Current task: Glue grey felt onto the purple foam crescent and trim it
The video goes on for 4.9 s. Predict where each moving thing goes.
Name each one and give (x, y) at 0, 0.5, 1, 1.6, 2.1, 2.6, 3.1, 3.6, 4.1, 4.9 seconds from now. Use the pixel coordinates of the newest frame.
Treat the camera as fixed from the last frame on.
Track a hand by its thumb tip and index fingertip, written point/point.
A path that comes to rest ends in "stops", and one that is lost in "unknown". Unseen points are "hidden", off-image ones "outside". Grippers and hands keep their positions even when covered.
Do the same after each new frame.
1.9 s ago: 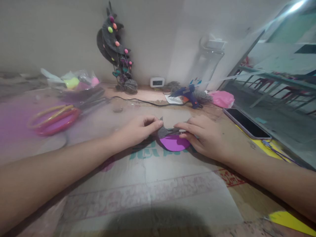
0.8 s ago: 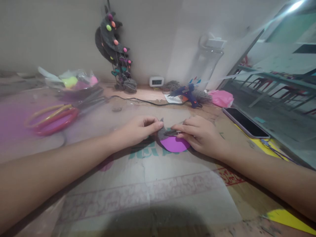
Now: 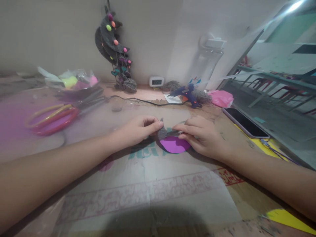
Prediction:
purple foam crescent with grey tip: (174, 145) (174, 144) (175, 144) (175, 144) (176, 143) (178, 141) (179, 125) (179, 132) (177, 132) (155, 105)
small pink thread snips: (174, 133) (174, 133) (174, 133) (176, 130) (179, 127) (189, 111) (184, 109) stops
left hand: (164, 124)/(156, 134) (165, 124)/(157, 135) (165, 124)/(157, 135) (164, 124)/(157, 135) (164, 122)/(156, 133) (164, 123)/(156, 133) (162, 122)/(162, 120) (161, 121)/(162, 110) (162, 117)/(154, 128) (139, 82)/(127, 98)
right hand: (180, 136)/(173, 129) (178, 136)/(171, 130) (178, 136)/(172, 129) (180, 133)/(174, 127) (182, 129)/(176, 124) (190, 113)/(185, 105) (187, 111)/(182, 122) (180, 118)/(181, 127) (173, 119)/(178, 129) (178, 116)/(179, 130)

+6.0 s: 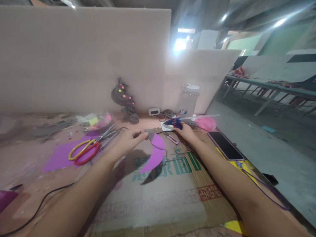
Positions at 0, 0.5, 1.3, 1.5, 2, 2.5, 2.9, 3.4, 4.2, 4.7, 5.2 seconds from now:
purple foam crescent with grey tip: (158, 151) (158, 152) (155, 159) (155, 159) (154, 159) (153, 160) (154, 159) (154, 161) (153, 162) (154, 163) (156, 165)
blue hot glue gun: (174, 122) (190, 126) (182, 147) (181, 147) (180, 148) (179, 147) (181, 146) (182, 145) (184, 143) (183, 126) (175, 122)
left hand: (148, 133)/(145, 140) (147, 134)/(143, 143) (148, 135)/(143, 142) (148, 135)/(143, 143) (148, 135)/(142, 143) (149, 135)/(143, 143) (149, 135)/(144, 143) (149, 136)/(144, 144) (150, 137)/(143, 145) (149, 137)/(144, 144) (152, 142)/(144, 149)
right hand: (174, 126)/(176, 123) (183, 135)/(181, 135) (173, 153)/(178, 155) (172, 153)/(179, 156) (171, 152)/(179, 154) (171, 152)/(179, 154) (172, 152)/(173, 150) (173, 151)/(174, 150) (175, 149)/(181, 150) (182, 132)/(183, 135) (173, 126)/(175, 123)

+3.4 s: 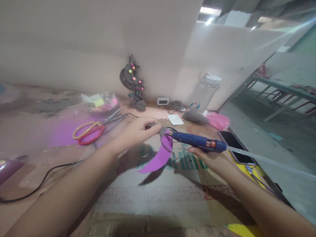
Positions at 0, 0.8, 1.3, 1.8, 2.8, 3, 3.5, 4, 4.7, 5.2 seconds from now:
purple foam crescent with grey tip: (163, 154) (163, 156) (165, 157) (166, 159) (166, 149) (167, 154) (168, 162) (166, 172) (166, 179) (170, 170)
blue hot glue gun: (198, 142) (200, 140) (197, 121) (185, 116) (188, 117) stops
left hand: (161, 126)/(154, 134) (161, 128)/(153, 135) (161, 127)/(154, 135) (164, 133)/(153, 139) (162, 127)/(154, 134) (164, 134)/(156, 140) (165, 136)/(159, 142) (167, 144)/(157, 149) (168, 145)/(158, 149) (169, 137)/(162, 144)
right hand: (186, 147)/(186, 146) (188, 145)/(193, 147) (195, 127)/(194, 131) (183, 119)/(184, 117) (177, 142)/(177, 139) (176, 147)/(174, 148) (185, 139)/(185, 140) (180, 141)/(181, 143) (179, 140)/(180, 142) (184, 132)/(182, 126)

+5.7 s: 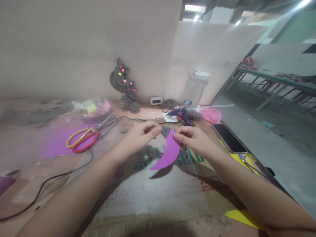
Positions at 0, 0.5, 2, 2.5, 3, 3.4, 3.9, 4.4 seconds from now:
right hand: (171, 136)/(175, 143) (169, 139)/(168, 139) (183, 122)/(181, 125) (178, 129)/(180, 136) (174, 134)/(178, 137) (176, 133)/(176, 136) (176, 133)/(175, 130) (179, 131)/(177, 132)

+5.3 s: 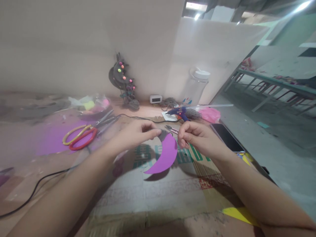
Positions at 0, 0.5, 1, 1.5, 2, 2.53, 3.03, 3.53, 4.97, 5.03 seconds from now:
purple foam crescent with grey tip: (168, 155) (169, 153) (165, 149) (159, 148) (156, 149) stops
blue hot glue gun: (179, 112) (179, 112) (179, 112) (179, 112) (179, 112) (192, 105) (203, 130) (200, 133) stops
left hand: (163, 131)/(156, 138) (162, 130)/(156, 137) (164, 129)/(160, 131) (160, 128)/(157, 133) (159, 125)/(154, 134) (157, 123)/(154, 131) stops
right hand: (180, 134)/(180, 139) (175, 135)/(174, 142) (172, 137)/(176, 148) (189, 118)/(190, 119) (177, 116)/(179, 114) (186, 112)/(183, 114) (190, 141)/(187, 142) (188, 142)/(191, 144) unknown

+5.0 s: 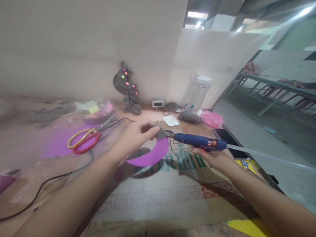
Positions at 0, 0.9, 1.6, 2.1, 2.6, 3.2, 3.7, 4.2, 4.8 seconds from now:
purple foam crescent with grey tip: (157, 153) (158, 158) (157, 156) (157, 154) (157, 154) (159, 160) (158, 157) (155, 155) (150, 157)
blue hot glue gun: (199, 141) hidden (180, 116) stops

